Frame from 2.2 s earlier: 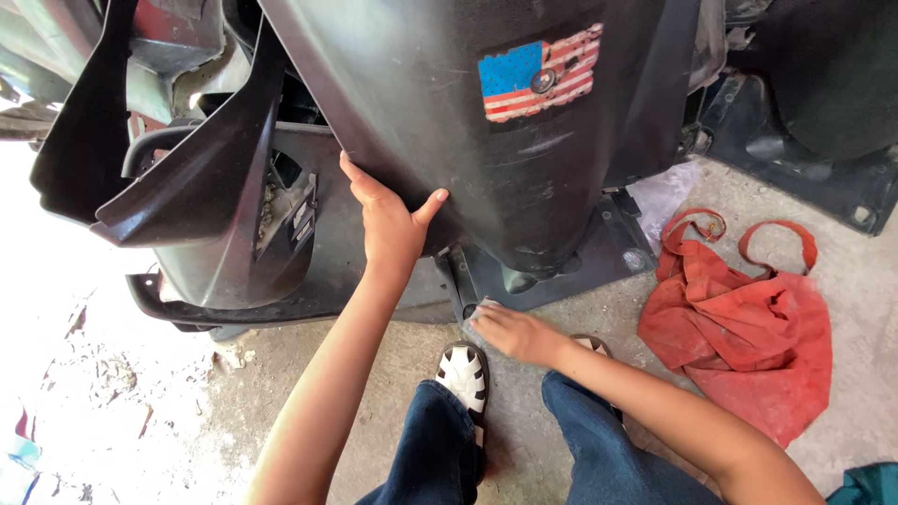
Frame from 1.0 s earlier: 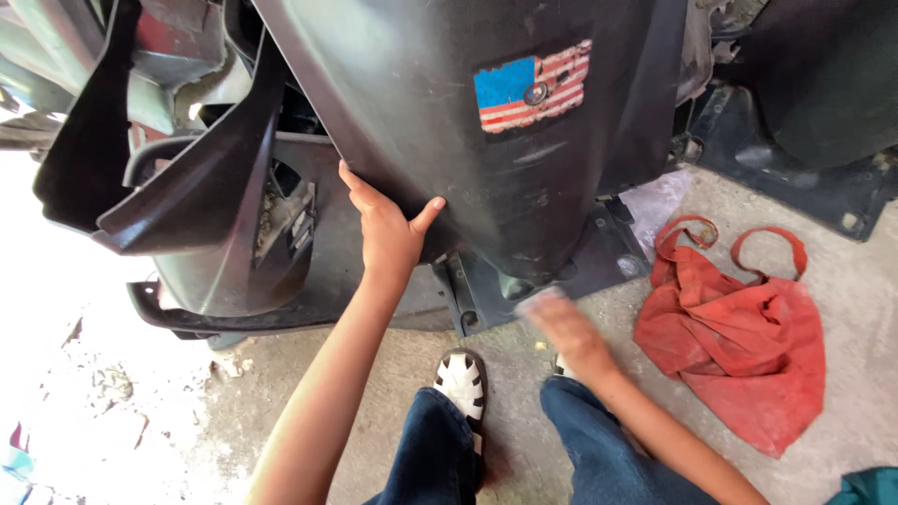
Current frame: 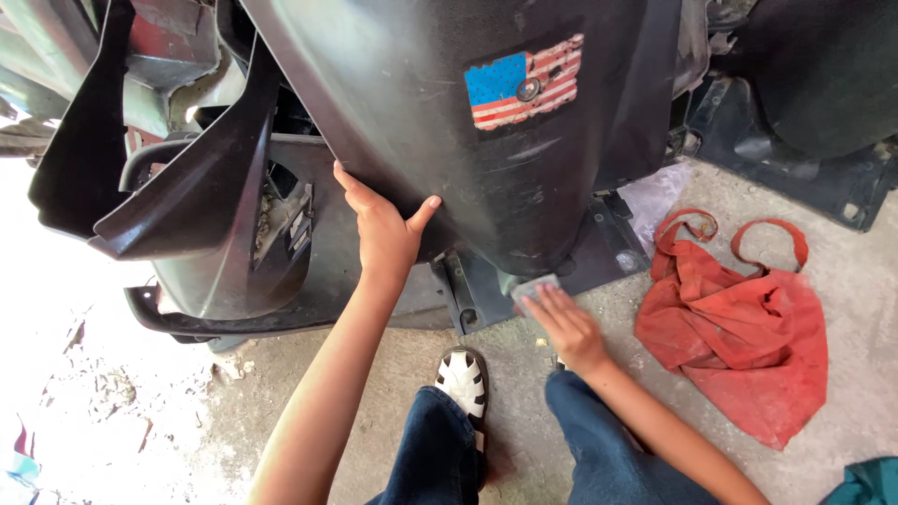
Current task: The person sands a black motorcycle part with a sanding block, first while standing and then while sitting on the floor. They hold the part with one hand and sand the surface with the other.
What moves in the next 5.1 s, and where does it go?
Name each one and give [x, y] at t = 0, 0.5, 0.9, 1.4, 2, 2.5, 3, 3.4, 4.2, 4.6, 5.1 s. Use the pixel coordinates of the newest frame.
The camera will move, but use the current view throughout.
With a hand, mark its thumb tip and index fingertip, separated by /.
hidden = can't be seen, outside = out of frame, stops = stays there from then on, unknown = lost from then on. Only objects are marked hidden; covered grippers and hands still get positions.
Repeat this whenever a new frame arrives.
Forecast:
folded gray and reddish sandpaper: [535, 292] [503, 307] [524, 304] [579, 276] [582, 273] [584, 269] [586, 271] [602, 260] [608, 266] [588, 273] [602, 250]
left hand: [442, 198]/[334, 169] [440, 198]/[332, 169] [438, 198]/[329, 165] [439, 200]/[331, 164] [443, 207]/[340, 156] [474, 215]/[398, 128] [474, 217]/[395, 133] [470, 218]/[389, 131] [471, 226]/[397, 138] [473, 227]/[397, 140] [470, 229]/[393, 145]
right hand: [543, 310]/[524, 297] [528, 318]/[497, 310] [542, 328]/[517, 308] [587, 300]/[561, 285] [598, 295]/[580, 274] [596, 290]/[579, 267] [594, 300]/[576, 271] [610, 295]/[587, 269] [618, 289]/[602, 266] [603, 295]/[586, 271] [610, 283]/[598, 257]

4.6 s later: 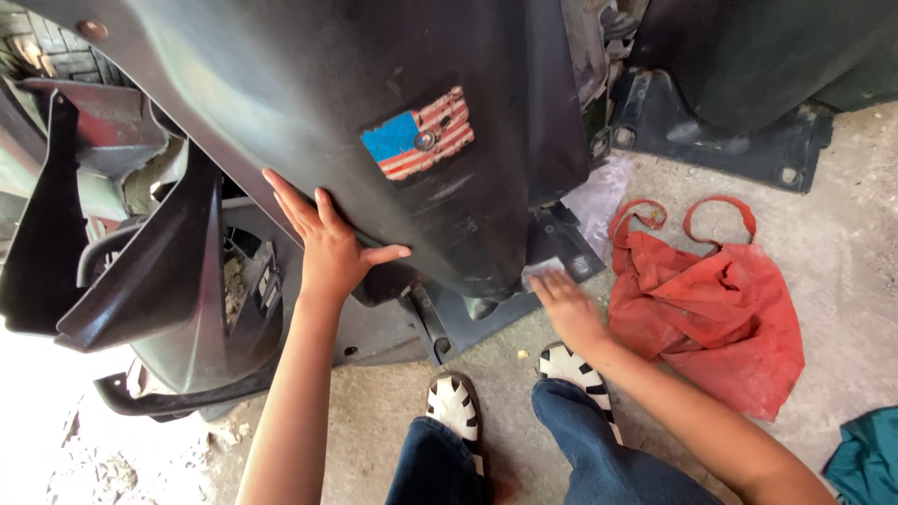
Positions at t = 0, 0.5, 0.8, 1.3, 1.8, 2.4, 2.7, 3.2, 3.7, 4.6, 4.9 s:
folded gray and reddish sandpaper: [543, 272] [553, 248] [552, 248] [550, 249] [557, 232] [545, 230] [553, 228] [546, 229] [550, 221] [546, 254] [544, 265]
right hand: [560, 291]/[541, 270] [566, 279]/[551, 256] [564, 275]/[543, 255] [560, 271]/[555, 259] [560, 263]/[551, 242] [551, 255]/[534, 235] [555, 255]/[540, 234] [545, 256]/[533, 234] [556, 246]/[542, 230] [553, 283]/[534, 260] [556, 290]/[531, 268]

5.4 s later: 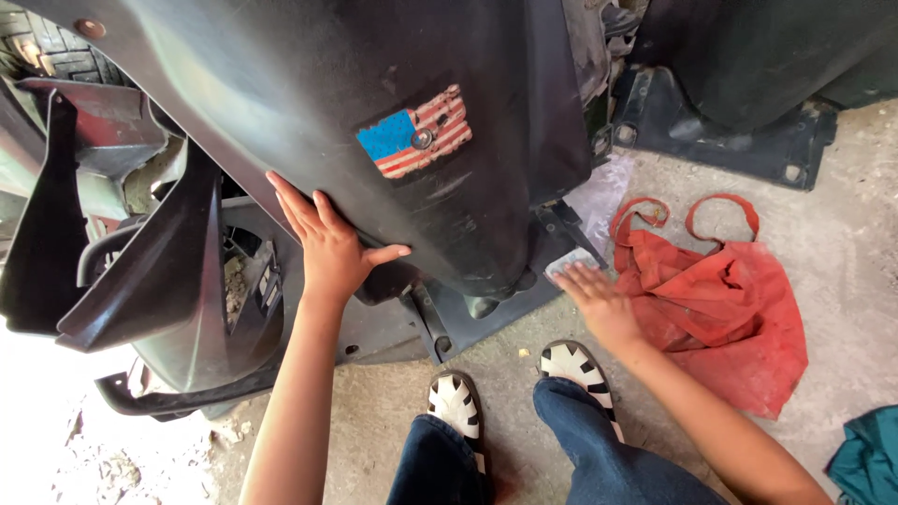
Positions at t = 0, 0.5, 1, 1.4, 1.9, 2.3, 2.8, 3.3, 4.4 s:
black plastic motorcycle panel with flag sticker: [391, 143] [390, 126] [396, 290] [405, 357] [478, 374] [463, 322] [523, 231] [484, 199] [446, 177]
folded gray and reddish sandpaper: [571, 264] [575, 294] [672, 409] [551, 403] [550, 393] [549, 384] [547, 370] hidden hidden
left hand: [412, 250]/[309, 191] [399, 263]/[315, 199] [176, 270]/[128, 249] [232, 275]/[225, 257] [379, 481]/[301, 451] outside/[396, 499] [209, 238]/[173, 200] [143, 198]/[198, 198] [196, 195]/[188, 184]
right hand: [583, 299]/[550, 279] [588, 331]/[561, 305] [658, 407]/[651, 388] [566, 389]/[545, 387] [340, 440]/[384, 368] [357, 439]/[379, 391] [525, 321]/[544, 262] outside outside

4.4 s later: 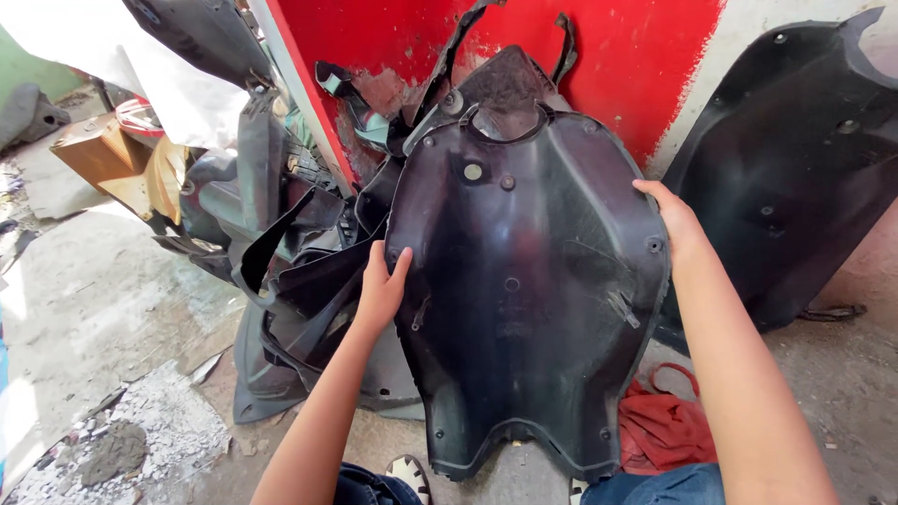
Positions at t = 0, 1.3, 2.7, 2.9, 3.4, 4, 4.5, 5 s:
black plastic motorcycle panel with flag sticker: [516, 288] [498, 313] [505, 284] [499, 281] [504, 272] stops
folded gray and reddish sandpaper: hidden [655, 269] [703, 308] [703, 300] [675, 211] [616, 214] stops
left hand: [408, 250]/[398, 244] [423, 266]/[407, 225] [438, 202]/[414, 131] [439, 205]/[420, 125] [452, 232]/[444, 164] [434, 217]/[449, 150] [431, 225]/[452, 167] [433, 228]/[448, 162]
right hand: [638, 183]/[623, 190] [658, 211]/[652, 235] [665, 321]/[656, 303] [667, 315]/[679, 303] [730, 179]/[700, 152] [639, 250]/[626, 219] [635, 246]/[628, 196] [614, 251]/[620, 208]

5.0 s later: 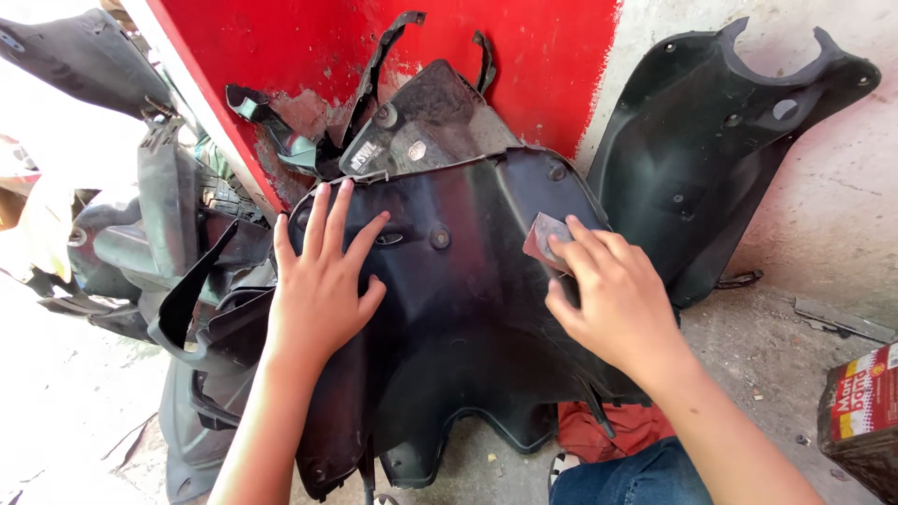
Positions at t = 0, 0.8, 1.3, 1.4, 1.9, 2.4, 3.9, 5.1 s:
folded gray and reddish sandpaper: [550, 241] [495, 283] [553, 236] [552, 230] [537, 245] [555, 223] [532, 209] [532, 172]
right hand: [558, 282]/[557, 238] [523, 288]/[523, 282] [581, 234]/[591, 256] [549, 255]/[562, 271] [551, 259]/[536, 223] [568, 267]/[547, 218] [509, 258]/[508, 219] [508, 226]/[501, 185]

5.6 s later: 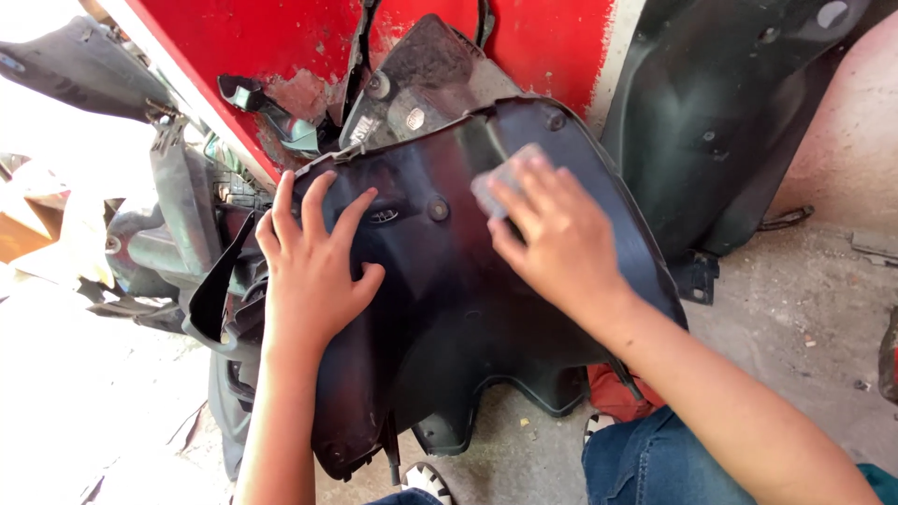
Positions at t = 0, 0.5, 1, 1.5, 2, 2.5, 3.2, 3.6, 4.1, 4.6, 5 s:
black plastic motorcycle panel with flag sticker: [470, 278] [471, 279] [468, 280] [465, 274] [456, 263] [451, 267] [453, 273] stops
folded gray and reddish sandpaper: [508, 180] [538, 176] [554, 163] [547, 185] [557, 186] [546, 195] [532, 205] [543, 192] [542, 190] [544, 175] [548, 164]
left hand: [373, 266]/[370, 191] [374, 260]/[369, 188] [373, 260]/[370, 190] [376, 278]/[382, 201] [383, 291]/[376, 230] [380, 303]/[368, 245] [373, 284]/[317, 225] [371, 302]/[357, 247] [375, 306]/[360, 254] stops
right hand: [497, 221]/[495, 180] [525, 211]/[530, 167] [525, 209]/[524, 168] [532, 221]/[530, 178] [537, 222]/[534, 185] [529, 229]/[530, 189] [524, 237]/[517, 200] [521, 237]/[512, 200] [526, 221]/[527, 180] [519, 225]/[512, 187] [525, 198]/[524, 162]

